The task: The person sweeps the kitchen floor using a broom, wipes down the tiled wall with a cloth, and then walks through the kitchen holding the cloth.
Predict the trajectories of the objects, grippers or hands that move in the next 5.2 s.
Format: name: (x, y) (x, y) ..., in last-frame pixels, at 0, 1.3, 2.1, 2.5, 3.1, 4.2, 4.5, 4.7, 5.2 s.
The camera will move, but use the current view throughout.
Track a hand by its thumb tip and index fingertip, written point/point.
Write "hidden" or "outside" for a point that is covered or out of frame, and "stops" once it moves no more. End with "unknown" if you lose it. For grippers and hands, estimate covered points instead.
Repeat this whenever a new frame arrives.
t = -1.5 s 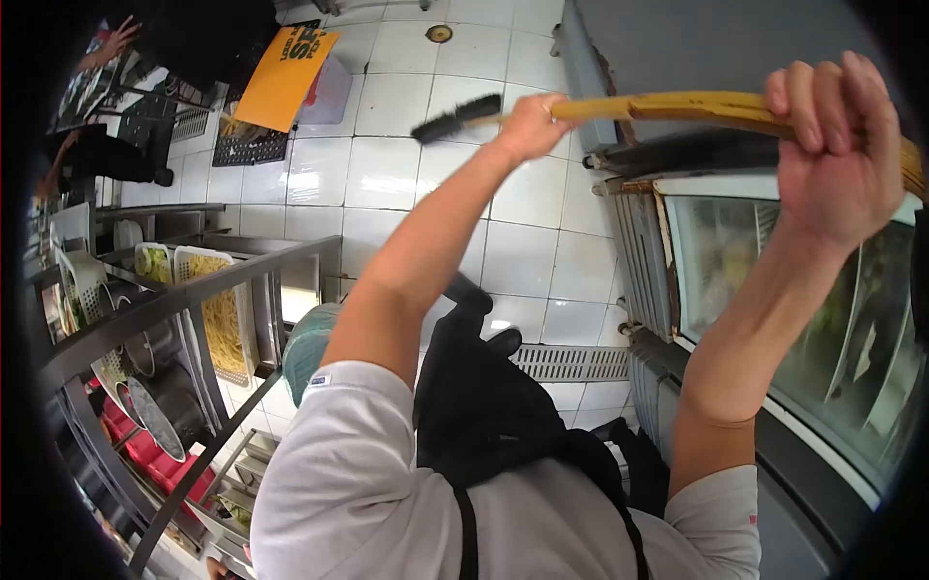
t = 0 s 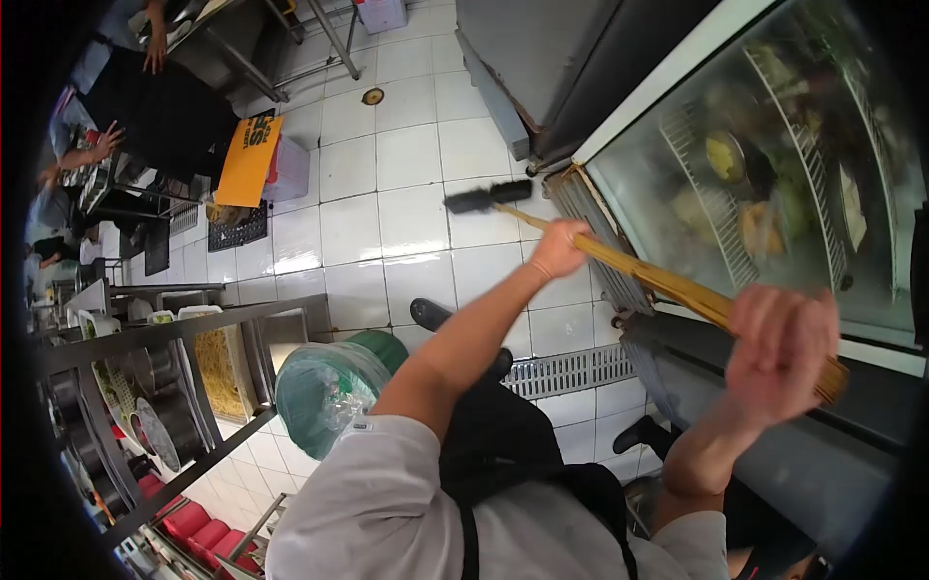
bamboo-handled broom with black bristles: (592, 248) (260, 144) (181, 186) (167, 164) (176, 173) (192, 186) (148, 139) (172, 154) (301, 207)
left hand: (596, 245)/(589, 243) (326, 136)/(325, 152) (212, 198)/(212, 206) (209, 166)/(213, 175) (232, 172)/(242, 184) (264, 226)/(285, 227) (199, 144)/(204, 153) (217, 162)/(227, 165) (348, 225)/(363, 229)
right hand: (812, 309)/(795, 329) (161, 68)/(180, 84) (145, 151)/(147, 136) (107, 108)/(120, 97) unknown

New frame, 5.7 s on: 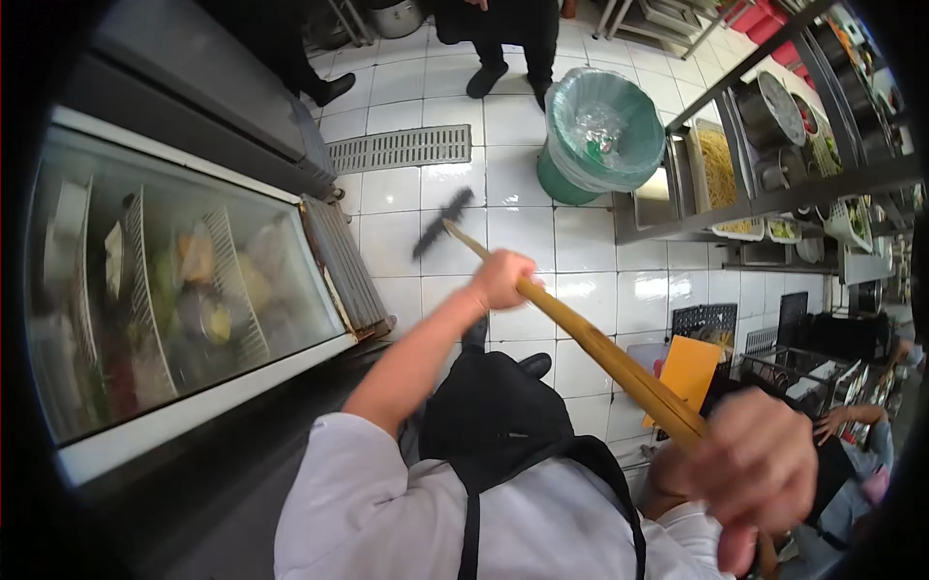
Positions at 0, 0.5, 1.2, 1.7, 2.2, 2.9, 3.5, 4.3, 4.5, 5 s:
bamboo-handled broom with black bristles: (541, 299) (422, 311) (412, 299) (459, 270) (626, 307) (608, 290) (734, 389) (716, 386) (656, 359) (693, 239)
left hand: (541, 285)/(519, 283) (454, 287)/(439, 292) (447, 276)/(437, 283) (494, 253)/(477, 260) (632, 317)/(631, 316) (581, 274)/(564, 276) (696, 382)/(693, 382) (656, 347)/(641, 340) (664, 347)/(652, 342) (680, 268)/(662, 257)
right hand: (728, 543)/(738, 509) (426, 509)/(467, 475) (421, 512)/(466, 475) (701, 533)/(687, 497) (812, 305)/(785, 347) (794, 444)/(781, 442) (856, 476)/(846, 461) (777, 524)/(787, 493) (774, 542)/(798, 484) (615, 388)/(598, 384)

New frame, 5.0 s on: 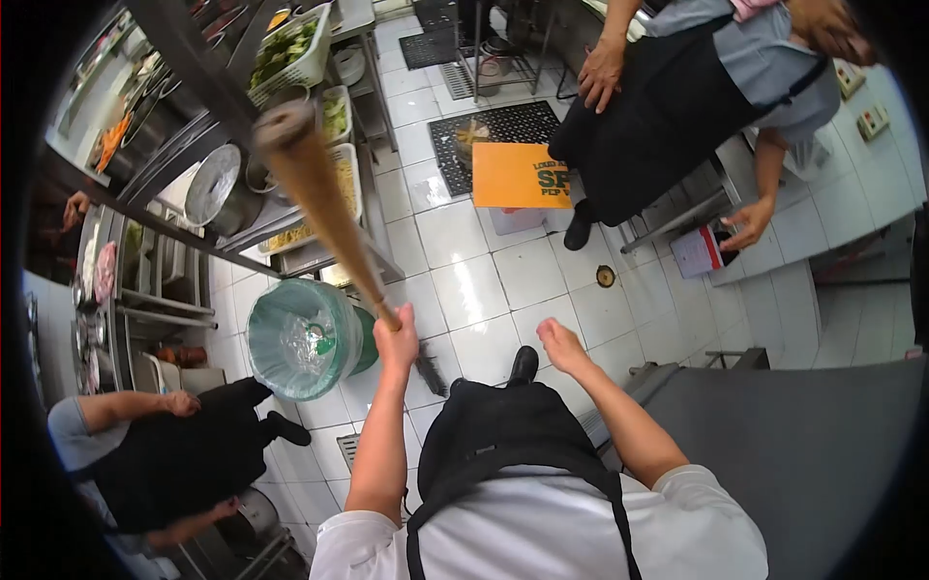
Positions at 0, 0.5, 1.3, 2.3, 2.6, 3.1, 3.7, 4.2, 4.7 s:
bamboo-handled broom with black bristles: (374, 297) (457, 300) (803, 304) (864, 262) (859, 264) (869, 299) (882, 340) (892, 300) hidden
off-white cleaning cloth: hidden hidden hidden (743, 384) (743, 384) (743, 384) (743, 384) (762, 380) hidden
left hand: (407, 306)/(403, 326) (500, 293)/(488, 321) (779, 315)/(767, 316) (848, 268)/(839, 268) (847, 278)/(839, 274) (854, 309)/(851, 306) (881, 314)/(878, 317) unknown
right hand: (540, 325)/(540, 334) (593, 382)/(594, 393) (649, 377)/(643, 384) (781, 331)/(763, 322) (785, 340)/(772, 334) (767, 372)/(761, 375) (749, 382)/(749, 385) (770, 380)/(768, 385) unknown

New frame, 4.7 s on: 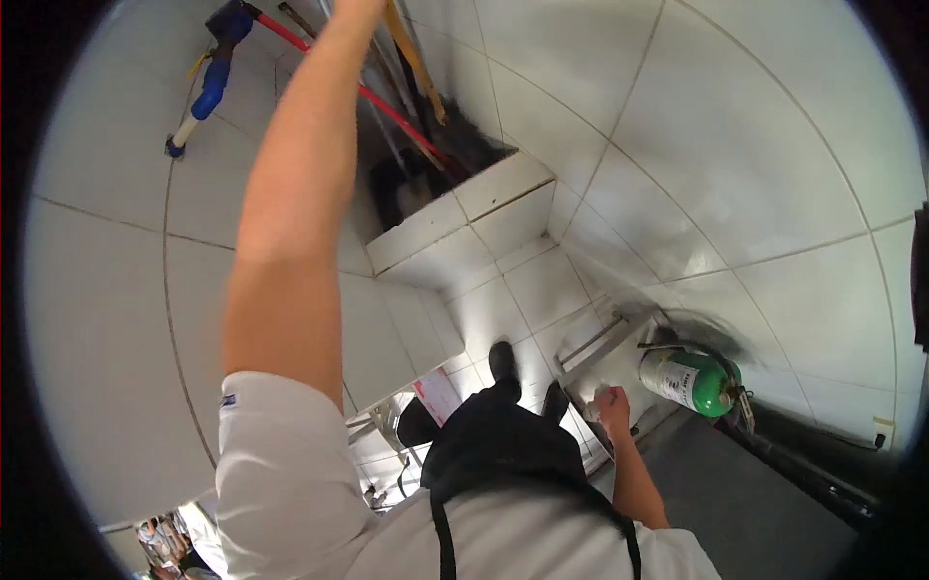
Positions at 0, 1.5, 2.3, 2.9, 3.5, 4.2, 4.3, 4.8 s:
off-white cleaning cloth: hidden (574, 401) (508, 439) (451, 471) (434, 441) (439, 425) (428, 447) (213, 481)

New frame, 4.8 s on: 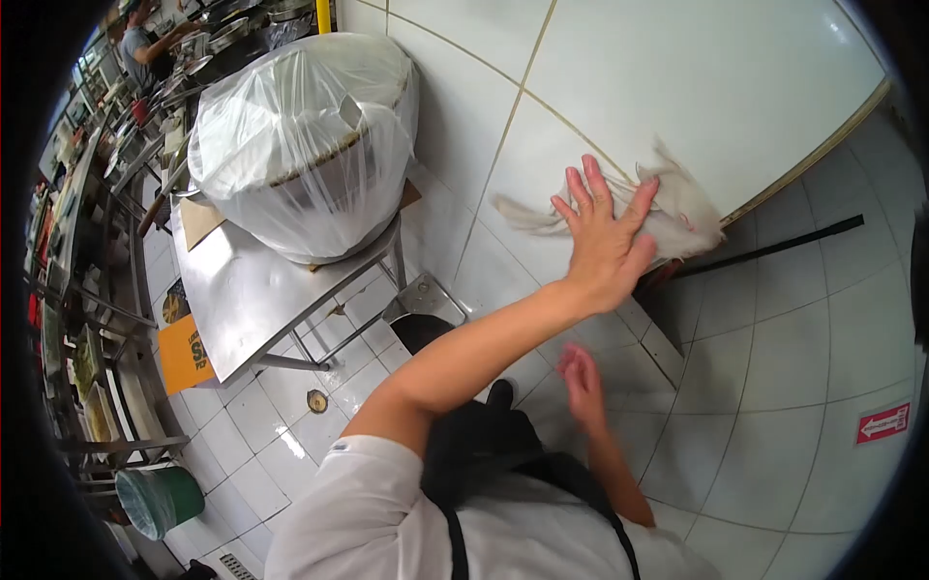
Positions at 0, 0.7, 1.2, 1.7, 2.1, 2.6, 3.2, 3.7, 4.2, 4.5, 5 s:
off-white cleaning cloth: (660, 210) (505, 105) (526, 303) (590, 102) hidden hidden (650, 166) (841, 161) hidden (502, 156) (572, 197)
left hand: (629, 236)/(628, 184) (540, 122)/(508, 94) (498, 269)/(513, 273) (651, 177)/(643, 162) unknown
right hand: (572, 364)/(570, 347) (601, 399)/(582, 400) (572, 299)/(559, 287) (633, 368)/(637, 351) (593, 433)/(580, 444) (616, 400)/(603, 409) (585, 396)/(578, 400) (606, 401)/(597, 405) (590, 423)/(584, 428) (566, 436)/(560, 435) (559, 427)/(557, 428)

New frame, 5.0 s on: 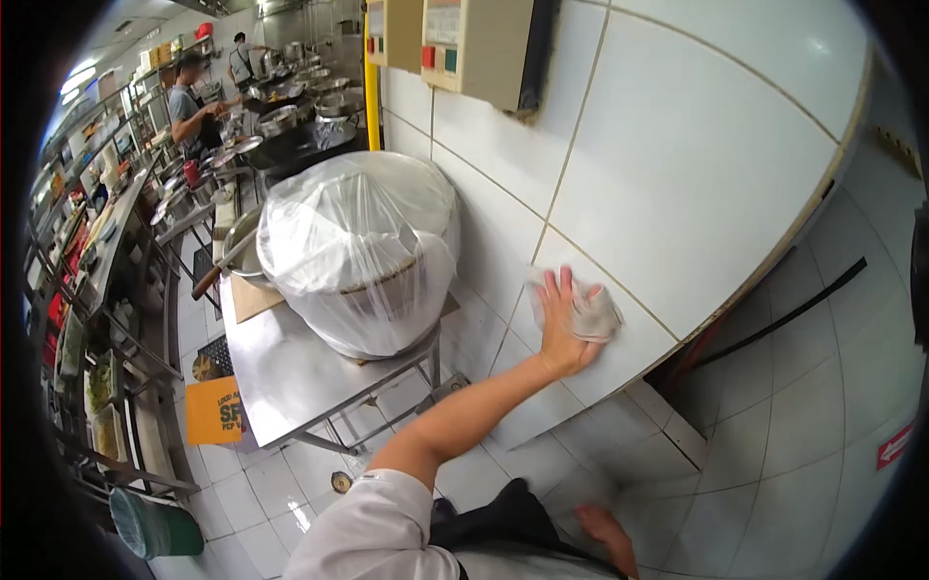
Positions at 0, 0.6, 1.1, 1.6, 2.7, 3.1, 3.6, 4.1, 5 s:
off-white cleaning cloth: (588, 310) (561, 359) (530, 393) (492, 393) (533, 406) (506, 472) (493, 477) (528, 502) (524, 497)
cut-open square metal tin: (451, 391) (451, 391) (451, 391) (451, 391) (451, 391) (451, 391) (451, 391) (461, 411) (436, 466)
left hand: (582, 292)/(569, 253) (588, 375)/(569, 355) (547, 398)/(529, 390) (507, 392)/(497, 389) (536, 429)/(533, 414) (491, 481)/(498, 466) (434, 423)/(432, 421) (456, 402)/(453, 398) (426, 468)/(423, 466)
right hand: (580, 509)/(579, 511) (587, 491)/(587, 496) (611, 475)/(614, 477) (626, 473)/(626, 475) (577, 448)/(570, 447) (532, 461)/(513, 463) (522, 467)/(506, 463) (556, 496)/(541, 493) (551, 490)/(534, 489)

